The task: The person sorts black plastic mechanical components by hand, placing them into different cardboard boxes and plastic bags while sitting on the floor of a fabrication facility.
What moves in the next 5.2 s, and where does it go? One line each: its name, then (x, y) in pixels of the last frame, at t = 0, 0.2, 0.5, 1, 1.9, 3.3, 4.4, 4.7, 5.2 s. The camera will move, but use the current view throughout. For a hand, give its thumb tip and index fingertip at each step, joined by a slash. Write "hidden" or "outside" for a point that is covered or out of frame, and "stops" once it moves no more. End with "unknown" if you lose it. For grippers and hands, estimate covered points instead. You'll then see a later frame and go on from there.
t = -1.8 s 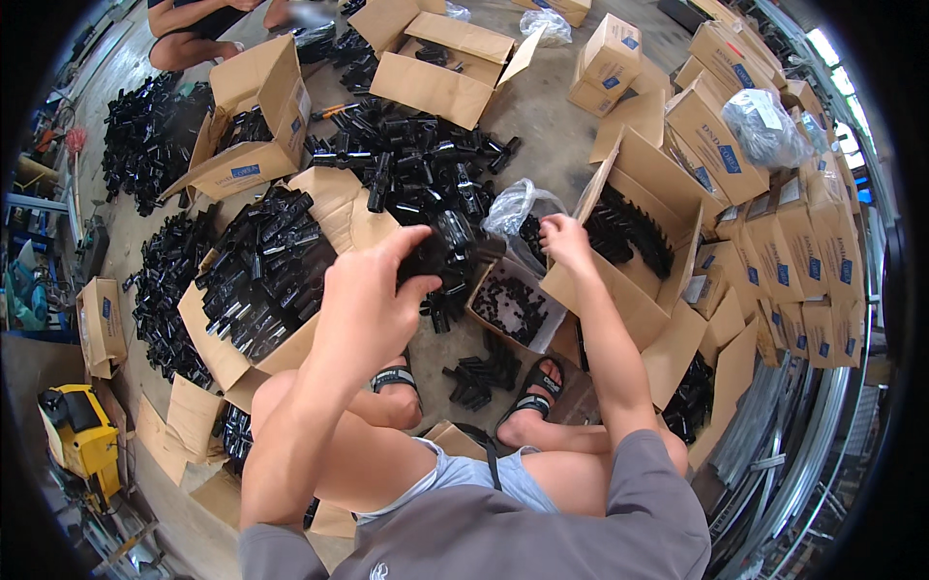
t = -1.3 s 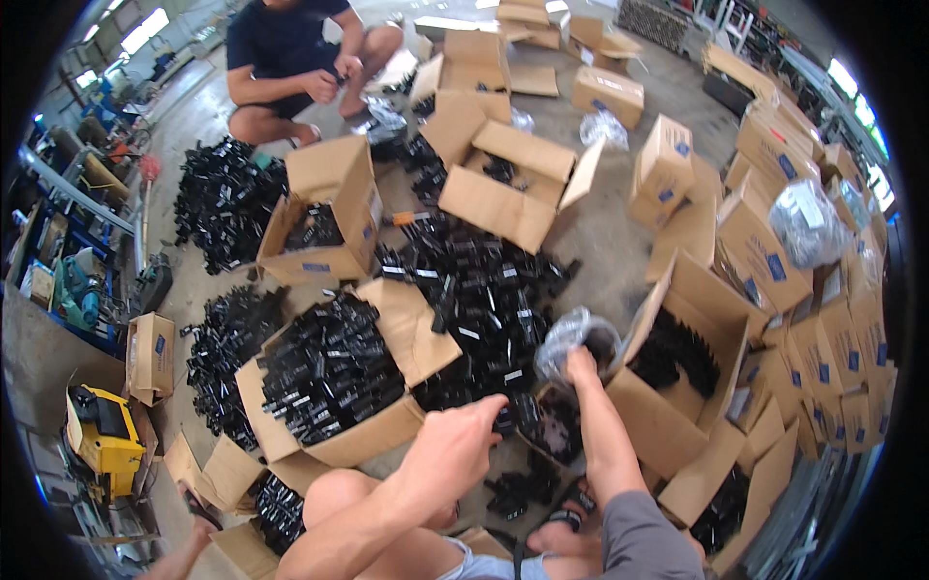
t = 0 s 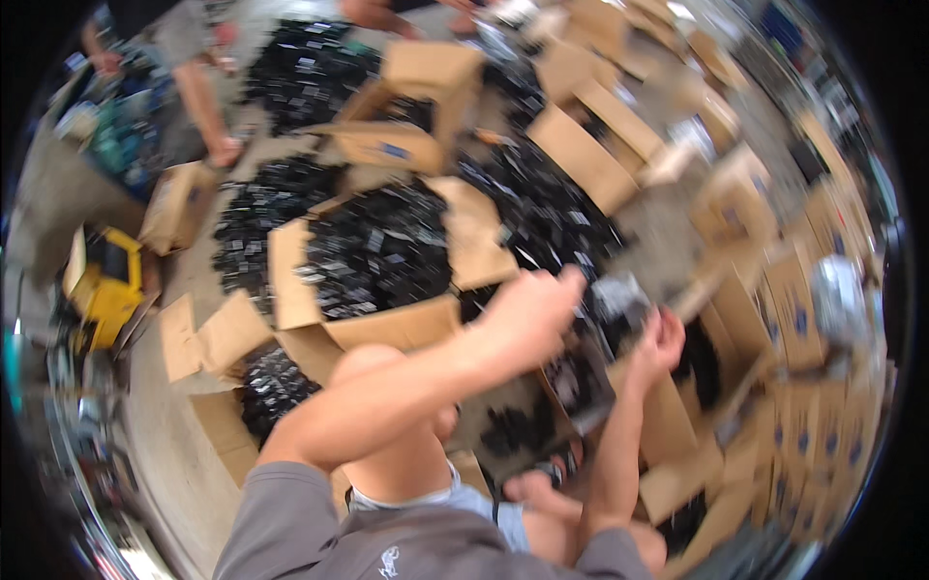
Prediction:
black pipe joint clamp: (576, 302) (598, 313) (592, 339) (600, 343) (609, 359) (647, 352) (632, 324) (610, 307) (586, 287)
left hand: (552, 325)/(569, 286) (562, 330)/(594, 264) (566, 333)/(596, 274) (566, 334)/(594, 290) (572, 341)/(595, 315) (616, 370)/(661, 324) (619, 356)/(630, 351) (608, 326)/(620, 307) (597, 303)/(603, 279)
right hand: (658, 314)/(664, 311) (629, 331)/(637, 328) (603, 332)/(606, 326) (599, 336)/(601, 330) (601, 348)/(608, 348) (622, 375)/(641, 343) (686, 354)/(659, 330) (586, 373)/(582, 377) (554, 366)/(558, 359)

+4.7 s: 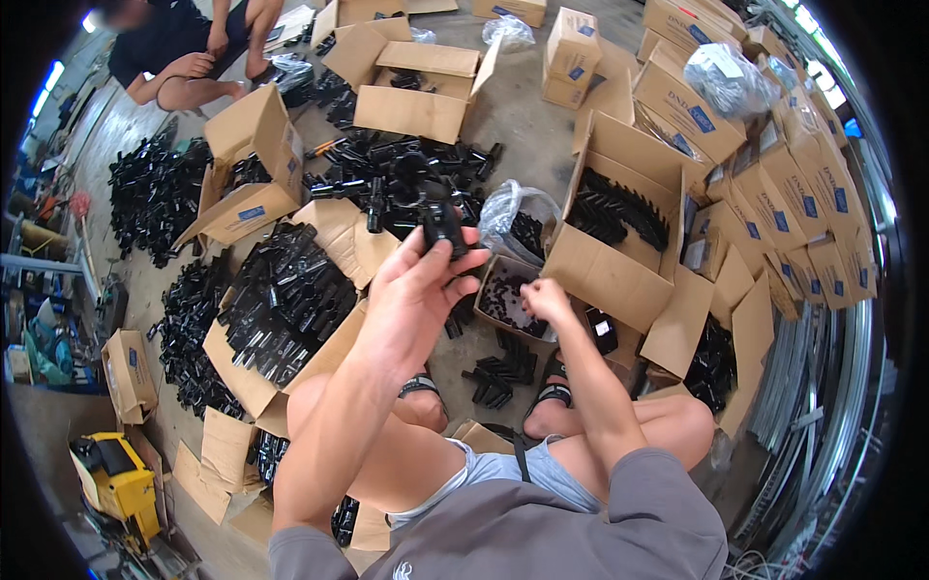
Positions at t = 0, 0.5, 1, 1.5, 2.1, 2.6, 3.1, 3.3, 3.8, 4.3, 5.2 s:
black pipe joint clamp: (440, 223) (403, 223) (427, 224) (413, 221) (428, 219) (436, 188) (455, 185) (461, 186) (472, 193) (481, 195) (470, 194)
left hand: (443, 240)/(455, 217) (416, 229)/(419, 205) (443, 226)/(446, 211) (432, 221)/(435, 205) (439, 226)/(443, 214) (438, 222)/(415, 199) (443, 224)/(420, 191) (447, 222)/(424, 189) (448, 227)/(425, 187) (466, 229)/(437, 187) (447, 227)/(424, 188)
right hand: (522, 290)/(523, 296) (495, 302)/(495, 294) (490, 297)/(493, 296) (500, 275)/(504, 277) (468, 207)/(467, 192) (446, 204)/(449, 199) (457, 214)/(461, 193) (462, 211)/(468, 188) (464, 219)/(471, 198) (475, 214)/(480, 195) (467, 216)/(468, 199)

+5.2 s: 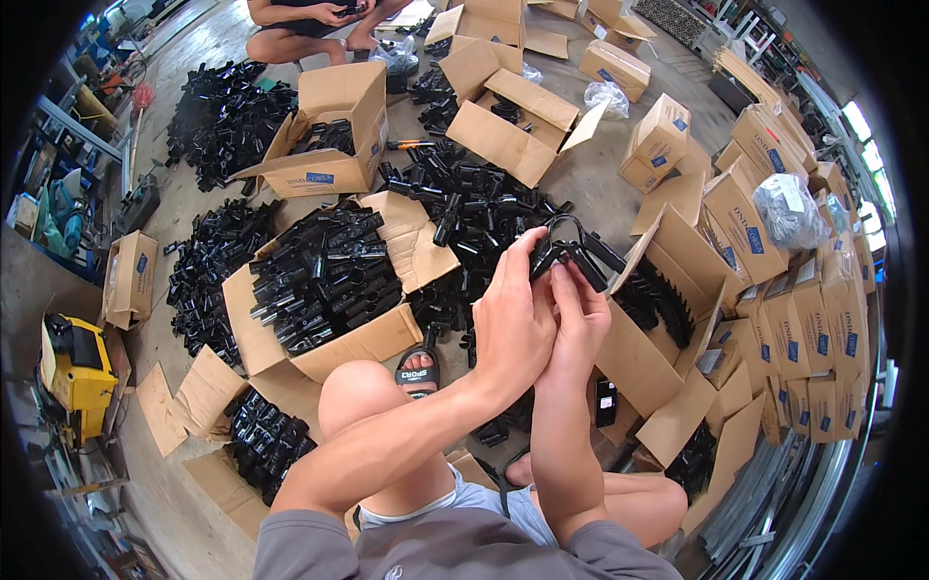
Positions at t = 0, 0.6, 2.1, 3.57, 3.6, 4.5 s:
black pipe joint clamp: (570, 251) (556, 238) (735, 432) hidden hidden hidden
left hand: (543, 273)/(535, 231) (535, 265)/(524, 228) (580, 356)/(580, 309) (474, 410)/(461, 401) (472, 414)/(457, 406) (480, 391)/(476, 401)
right hand: (559, 269)/(563, 253) (558, 274)/(561, 262) (728, 429)/(722, 439) (483, 403)/(485, 400) (482, 403)/(485, 400) (499, 398)/(508, 390)

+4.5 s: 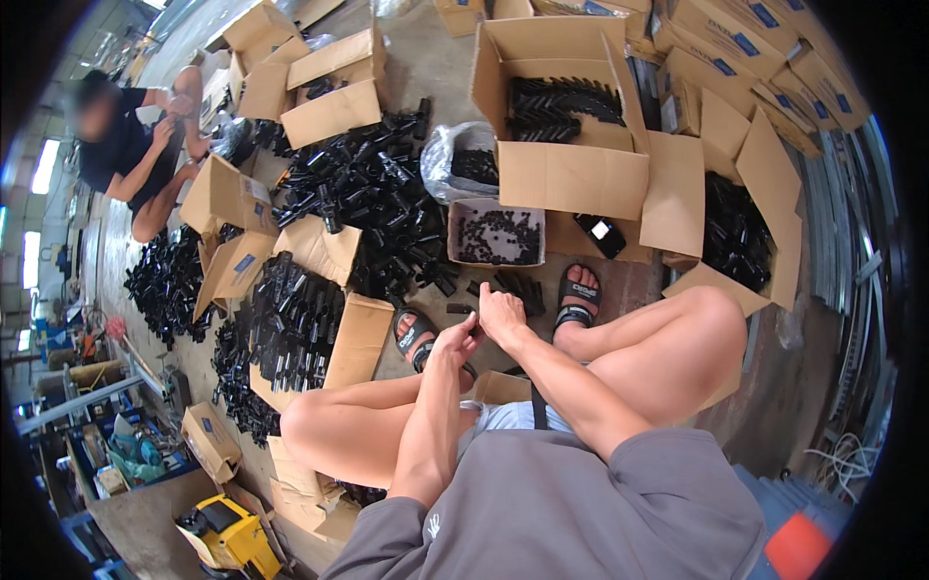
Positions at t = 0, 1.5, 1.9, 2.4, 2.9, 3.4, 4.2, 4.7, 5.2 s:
black pipe joint clamp: (476, 316) (377, 278) (401, 290) (400, 260) (387, 262) (313, 239) (289, 224) (265, 217) (252, 217)
left hand: (472, 310)/(477, 320) (398, 324)/(393, 289) (406, 330)/(402, 307) (394, 278)/(373, 239) (371, 268)/(341, 224) (323, 252)/(298, 213) (302, 231)/(283, 200) (259, 224)/(250, 201) (221, 230)/(219, 202)
right hand: (485, 305)/(489, 292) (403, 300)/(397, 259) (403, 308)/(399, 269) (423, 252)/(423, 226) (415, 246)/(415, 225) (480, 164)/(482, 165) (455, 174)/(464, 168) (450, 163)/(450, 154) (299, 221)/(302, 203)

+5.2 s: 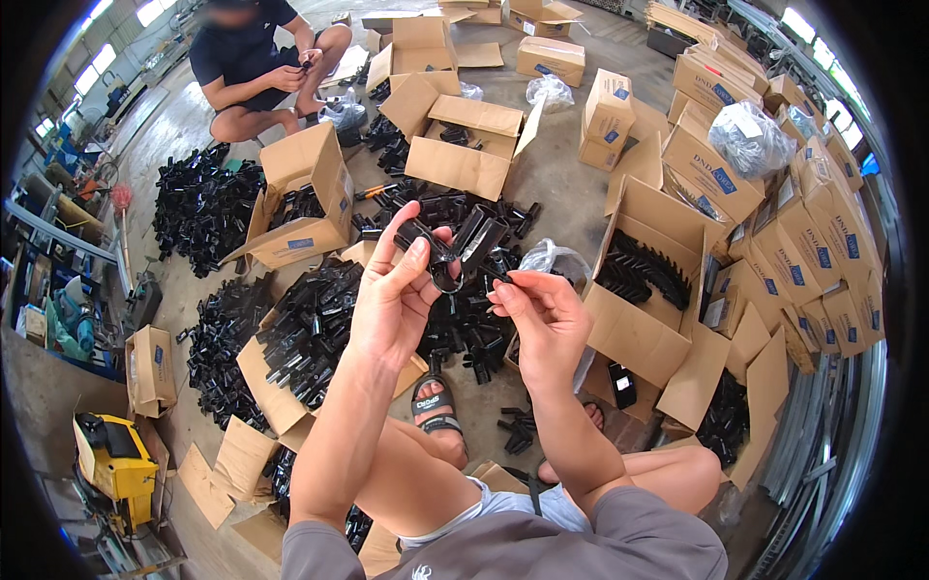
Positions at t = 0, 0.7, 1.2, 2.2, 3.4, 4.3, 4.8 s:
black pipe joint clamp: (451, 249) (460, 259) (489, 274) (493, 289) (472, 269) (473, 263) (467, 257)
left hand: (419, 239)/(414, 205) (442, 262)/(420, 208) (476, 300)/(467, 241) (486, 277)/(497, 273) (465, 253)/(465, 243) (471, 261)/(465, 244) (470, 263)/(461, 239)
right hand: (504, 288)/(512, 274) (493, 282)/(500, 270) (514, 292)/(507, 283) (549, 275)/(537, 268) (534, 352)/(538, 348) (500, 272)/(502, 262) (480, 273)/(489, 264)

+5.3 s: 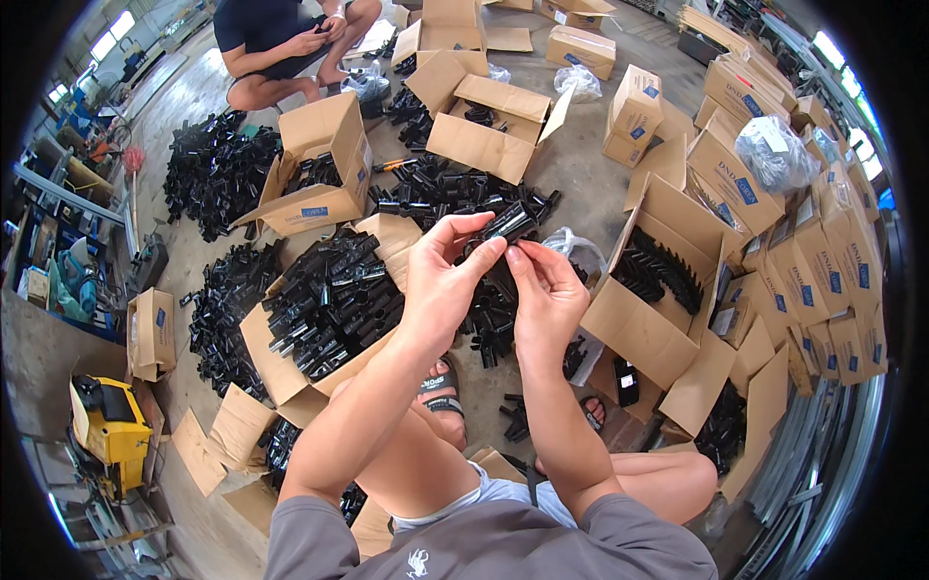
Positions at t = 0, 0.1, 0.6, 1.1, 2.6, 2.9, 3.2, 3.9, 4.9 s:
black pipe joint clamp: (499, 236) (498, 231) (500, 233) (500, 235) (547, 261) (551, 265) (549, 255) (553, 250) (551, 258)
left hand: (502, 243)/(494, 218) (501, 242)/(493, 217) (502, 242)/(494, 218) (505, 245)/(498, 222) (550, 304)/(547, 276) (558, 306)/(556, 282) (548, 295)/(546, 257) (546, 284)/(541, 249) (547, 298)/(546, 277)
right hand: (512, 251)/(519, 244) (514, 249)/(519, 244) (513, 251)/(515, 248) (517, 251)/(525, 245) (582, 216)/(569, 220) (592, 226)/(575, 224) (598, 244)/(586, 230) (599, 246)/(589, 242) (586, 255)/(583, 251)

